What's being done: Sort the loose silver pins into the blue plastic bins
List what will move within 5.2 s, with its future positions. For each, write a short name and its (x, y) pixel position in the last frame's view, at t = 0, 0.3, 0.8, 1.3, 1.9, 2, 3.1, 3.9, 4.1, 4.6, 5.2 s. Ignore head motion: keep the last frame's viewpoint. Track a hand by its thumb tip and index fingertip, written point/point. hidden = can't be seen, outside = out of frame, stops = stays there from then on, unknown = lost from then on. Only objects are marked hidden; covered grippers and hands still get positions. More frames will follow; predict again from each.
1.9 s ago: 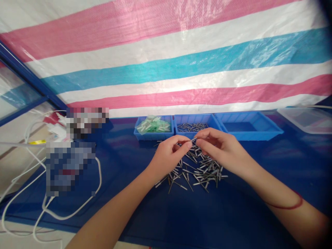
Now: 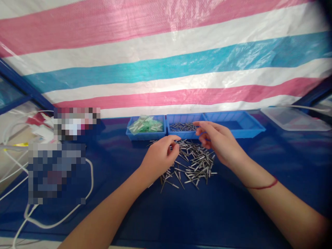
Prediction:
silver metal pin: hidden hidden hidden hidden (184, 142) (184, 142) (179, 143) (196, 120) hidden hidden hidden
left hand: (179, 146)/(181, 140) (184, 152)/(187, 151) (189, 156)/(188, 155) (193, 155)/(189, 155) (186, 147)/(186, 147) (186, 148)/(185, 148) (185, 146)/(185, 146) (177, 140)/(177, 136) (179, 145)/(182, 144) (196, 163)/(191, 159) (173, 148)/(174, 149)
right hand: (200, 123)/(194, 126) (197, 128)/(193, 127) (195, 131)/(190, 131) (194, 133)/(189, 134) (185, 139)/(183, 144) (185, 140)/(183, 146) (184, 143)/(180, 139) (201, 122)/(196, 130) (208, 118)/(200, 123) (209, 120)/(202, 125) (209, 121)/(203, 127)

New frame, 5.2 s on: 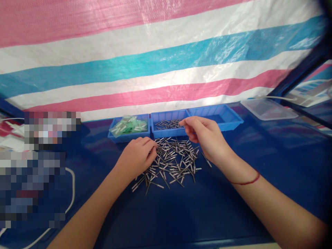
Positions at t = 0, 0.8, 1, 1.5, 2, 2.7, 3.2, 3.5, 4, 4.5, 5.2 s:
silver metal pin: hidden hidden hidden hidden hidden hidden hidden (178, 143) (158, 152) (157, 148) (154, 144)
left hand: (155, 149)/(157, 150) (139, 148)/(143, 148) (136, 147)/(140, 147) (127, 153)/(133, 153) (123, 153)/(130, 151) (126, 154)/(133, 150) (126, 154)/(133, 149) (129, 151)/(134, 148) (163, 155)/(165, 155) (164, 151)/(167, 150) (160, 149)/(157, 144)
right hand: (186, 120)/(181, 126) (186, 121)/(180, 126) (189, 119)/(183, 126) (185, 145)/(180, 146) (176, 151)/(169, 150) (182, 152)/(175, 151) (182, 151)/(181, 154) (184, 144)/(182, 145) (165, 153)/(161, 151) (161, 148)/(162, 147) (163, 146)/(162, 149)

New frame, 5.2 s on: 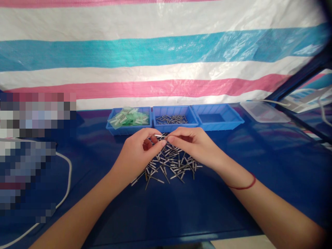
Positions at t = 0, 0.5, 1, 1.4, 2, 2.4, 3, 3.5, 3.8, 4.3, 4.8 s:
silver metal pin: (161, 136) (187, 125) (214, 114) stops
silver metal pin: hidden hidden hidden hidden (137, 150) (160, 145) (163, 141) (158, 140) (171, 119) (190, 119) (207, 118)
left hand: (164, 142)/(160, 137) (144, 142)/(144, 143) (132, 151)/(129, 151) (132, 148)/(131, 152) (137, 152)/(131, 155) (159, 148)/(155, 151) (168, 150)/(167, 153) (162, 144)/(158, 143) (165, 147)/(161, 140) (165, 164)/(164, 162) (161, 146)/(162, 149)
right hand: (169, 140)/(166, 142) (214, 101)/(206, 107) (184, 122)/(180, 130) (179, 128)/(175, 136) (172, 137)/(175, 148) (163, 146)/(161, 146) (163, 145)/(163, 147) (165, 144)/(162, 144) (176, 127)/(173, 134) (205, 109)/(199, 114) (173, 132)/(171, 135)

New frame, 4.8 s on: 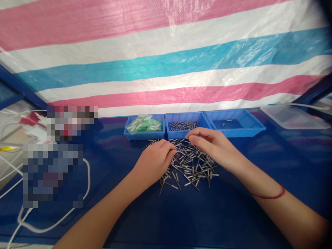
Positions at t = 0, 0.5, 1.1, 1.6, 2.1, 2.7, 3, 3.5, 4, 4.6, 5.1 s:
silver metal pin: (176, 150) (178, 144) (179, 145) (220, 107) hidden hidden hidden hidden hidden hidden hidden
silver metal pin: hidden hidden hidden hidden hidden hidden (176, 152) (178, 143) (175, 145) (225, 107) hidden
left hand: (176, 152)/(176, 154) (178, 148)/(179, 150) (179, 149)/(178, 150) (180, 157)/(179, 150) (181, 168)/(178, 165) (176, 162)/(175, 162) (174, 156)/(177, 152) (178, 149)/(179, 142) (179, 149)/(178, 148) (184, 166)/(185, 159) (183, 167)/(181, 167)
right hand: (187, 138)/(186, 141) (180, 144)/(183, 147) (182, 147)/(179, 146) (220, 115)/(213, 119) (212, 119)/(208, 122) (195, 129)/(191, 136) (191, 133)/(188, 140) (179, 145)/(178, 147) (182, 145)/(179, 145) (223, 113)/(218, 116) (209, 121)/(205, 124)

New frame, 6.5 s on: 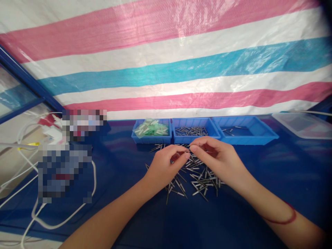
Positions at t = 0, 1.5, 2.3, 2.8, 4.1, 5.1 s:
silver metal pin: hidden hidden hidden (187, 165) (183, 154) hidden
left hand: (189, 155)/(190, 154) (193, 177)/(193, 172) (188, 173)/(186, 169) (187, 168)/(186, 167) (190, 157)/(190, 157) (190, 170)/(187, 160)
right hand: (192, 148)/(191, 150) (230, 124)/(225, 123) (207, 133)/(205, 135) (203, 137)/(199, 138) (188, 154)/(186, 155) (235, 121)/(231, 121)

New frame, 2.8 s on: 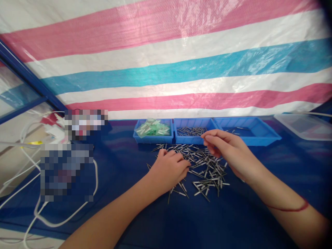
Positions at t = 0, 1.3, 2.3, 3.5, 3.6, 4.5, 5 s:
silver metal pin: (189, 165) (185, 153) hidden hidden hidden hidden hidden
left hand: (189, 168)/(188, 167) (192, 157)/(192, 157) (192, 170)/(189, 160) (184, 149)/(185, 148) (184, 149)/(185, 148) (193, 157)/(193, 156) (188, 151)/(186, 148)
right hand: (205, 137)/(201, 138) (190, 154)/(188, 154) (238, 121)/(234, 121) (188, 154)/(185, 153) (190, 151)/(186, 153) stops

